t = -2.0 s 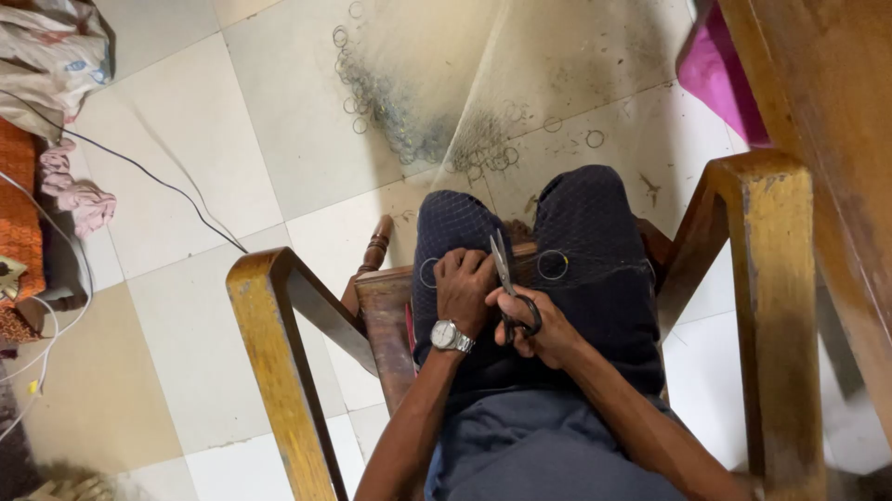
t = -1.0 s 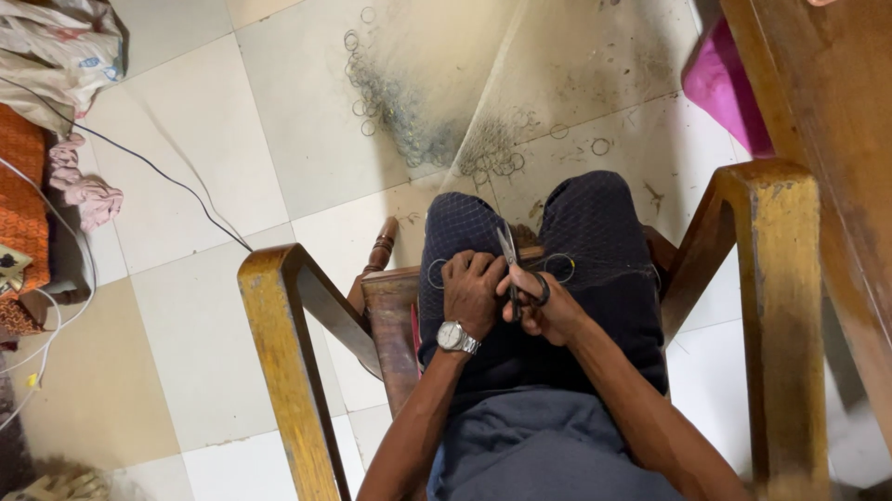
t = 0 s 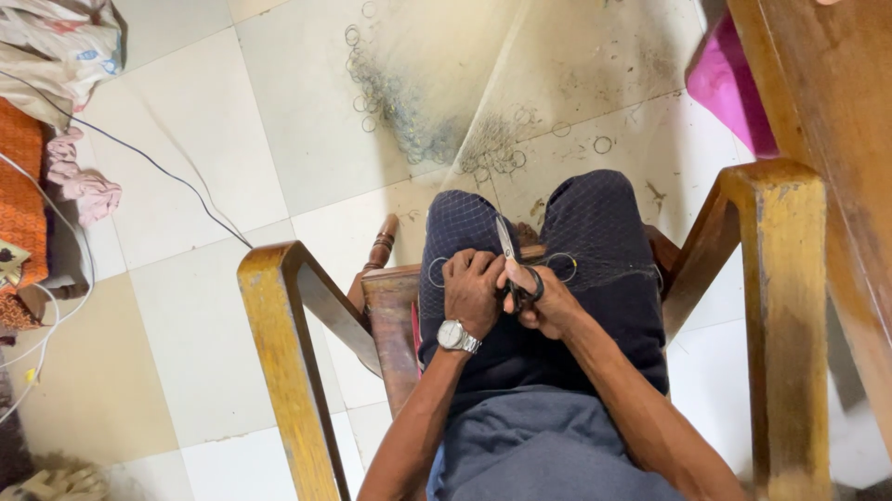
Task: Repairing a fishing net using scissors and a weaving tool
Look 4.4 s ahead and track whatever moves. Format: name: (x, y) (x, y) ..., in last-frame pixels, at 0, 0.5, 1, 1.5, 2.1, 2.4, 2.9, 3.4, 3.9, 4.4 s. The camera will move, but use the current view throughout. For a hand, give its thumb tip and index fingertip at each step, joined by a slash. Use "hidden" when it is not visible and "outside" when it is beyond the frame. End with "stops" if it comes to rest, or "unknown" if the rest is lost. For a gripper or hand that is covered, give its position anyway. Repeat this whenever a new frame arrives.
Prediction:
black-handled metal scissors: (511, 264) (542, 298) (569, 272) (548, 275) (582, 287) (609, 276) (606, 258) (599, 263) (623, 269) (603, 273)
translucent fishing net with metal rings: (478, 231) (480, 231) (488, 229) (483, 225) (489, 218) (494, 212) (466, 206) (459, 214) (480, 213) (485, 209)
left hand: (502, 281)/(509, 259) (504, 270)/(511, 259) (508, 269)/(515, 257) (503, 272)/(514, 258) (503, 268)/(510, 247) (513, 258)/(516, 238) (505, 258)/(506, 234) (495, 315)/(502, 304) (521, 256)/(522, 250) (496, 266)/(509, 256)
right hand: (505, 258)/(504, 281) (531, 311)/(521, 318) (561, 302)/(576, 301) (543, 315)/(568, 301) (568, 330)/(583, 311) (583, 313)/(591, 289) (569, 288)/(590, 237) (561, 295)/(583, 243) (583, 295)/(601, 249) (569, 304)/(582, 253)

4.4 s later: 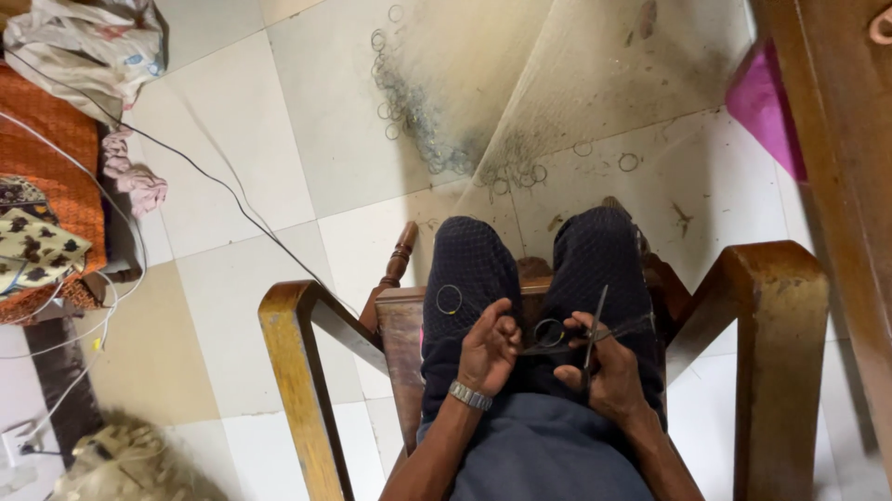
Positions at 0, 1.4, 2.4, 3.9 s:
black-handled metal scissors: (592, 338) (558, 354) (534, 337) (557, 360)
left hand: (493, 315)/(508, 303) (490, 310)/(490, 310) (491, 308)/(493, 308) (505, 324)/(494, 297)
right hand: (556, 367)/(575, 314) (542, 385)/(548, 391) (515, 365)/(528, 366) (540, 388)/(544, 392)

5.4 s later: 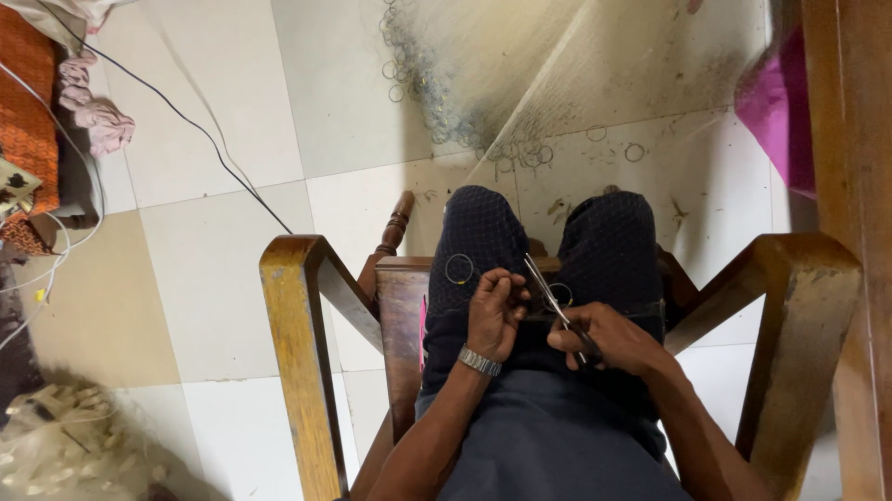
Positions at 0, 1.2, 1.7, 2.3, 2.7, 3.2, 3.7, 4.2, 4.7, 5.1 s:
black-handled metal scissors: (560, 313) (537, 299) (555, 310) (546, 319) (551, 345) (537, 325) (535, 338) (527, 311) stops
right hand: (544, 339)/(553, 346) (530, 304)/(524, 322) (550, 305)/(533, 328) (527, 336)/(531, 348) (544, 353)/(527, 370) (533, 325)/(511, 350) (528, 342)/(507, 365) (516, 309)/(504, 330) (508, 308)/(505, 326) (506, 311)/(505, 327)

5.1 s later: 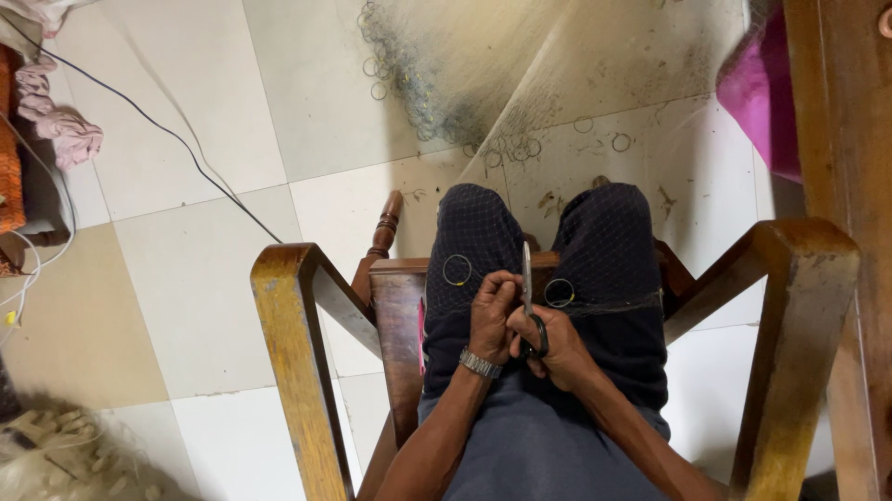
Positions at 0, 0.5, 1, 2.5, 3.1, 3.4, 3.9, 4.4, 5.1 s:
black-handled metal scissors: (528, 305) (575, 317) (582, 330) (603, 324) (588, 310) (584, 302) (570, 296) (578, 295) (568, 294)
translucent fishing net with metal rings: (489, 232) (488, 232) (492, 234) (511, 226) stops
left hand: (510, 280)/(509, 277) (509, 281)/(507, 277) (503, 283)/(505, 279) (522, 263)/(522, 264) (527, 265)/(527, 264) (526, 265)/(527, 262) (518, 270)/(518, 268) stops
right hand: (509, 311)/(508, 326) (562, 325)/(548, 330) (565, 357)/(563, 357) (590, 357)/(588, 356) (579, 351)/(591, 344) (572, 350)/(593, 341) (588, 327)/(575, 316) (610, 326)/(583, 316) (591, 323)/(583, 313)

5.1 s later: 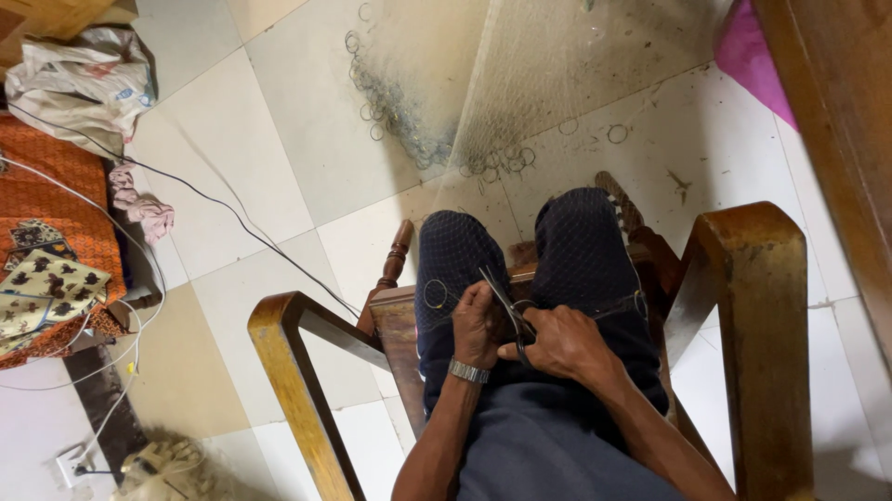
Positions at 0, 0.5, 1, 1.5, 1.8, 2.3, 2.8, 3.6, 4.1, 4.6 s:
black-handled metal scissors: (510, 313) (531, 314) (533, 326) (526, 345) (514, 355) (498, 356) (483, 340) (505, 350) (555, 343) (533, 344)
translucent fishing net with metal rings: (470, 250) (469, 250) (462, 253) (460, 253) (459, 255) (453, 258) (450, 257) (455, 256) (463, 254) (464, 253)
right hand: (530, 340)/(529, 330) (511, 352)/(529, 345) (517, 361)/(525, 359) (509, 378)/(517, 378) (497, 388)/(508, 387) (479, 381)/(495, 389) (465, 378)/(487, 371) (488, 394)/(505, 377) (535, 380)/(538, 369) (516, 380)/(524, 377)

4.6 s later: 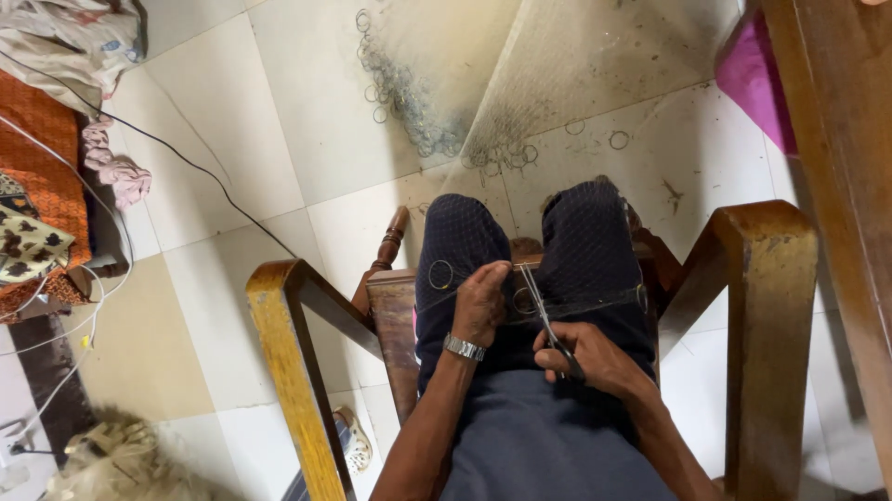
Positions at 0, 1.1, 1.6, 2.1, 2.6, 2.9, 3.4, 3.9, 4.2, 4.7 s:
black-handled metal scissors: (548, 324) (514, 307) (522, 320) (534, 330) (532, 333) (544, 322) (520, 337) (512, 330) (509, 330) (501, 318)
left hand: (503, 268)/(507, 265) (494, 268)/(494, 267) (489, 268)/(489, 267) (480, 268)/(488, 265) (480, 273)/(493, 272) (489, 273)/(499, 269) (491, 270)/(492, 268) stops
right hand: (530, 357)/(535, 357) (495, 326)/(501, 331) (508, 336)/(507, 343) (523, 348)/(519, 354) (519, 360)/(517, 363) (525, 367)/(548, 353) (512, 359)/(510, 366) (506, 343)/(499, 354) (504, 345)/(498, 355) (493, 329)/(489, 343)

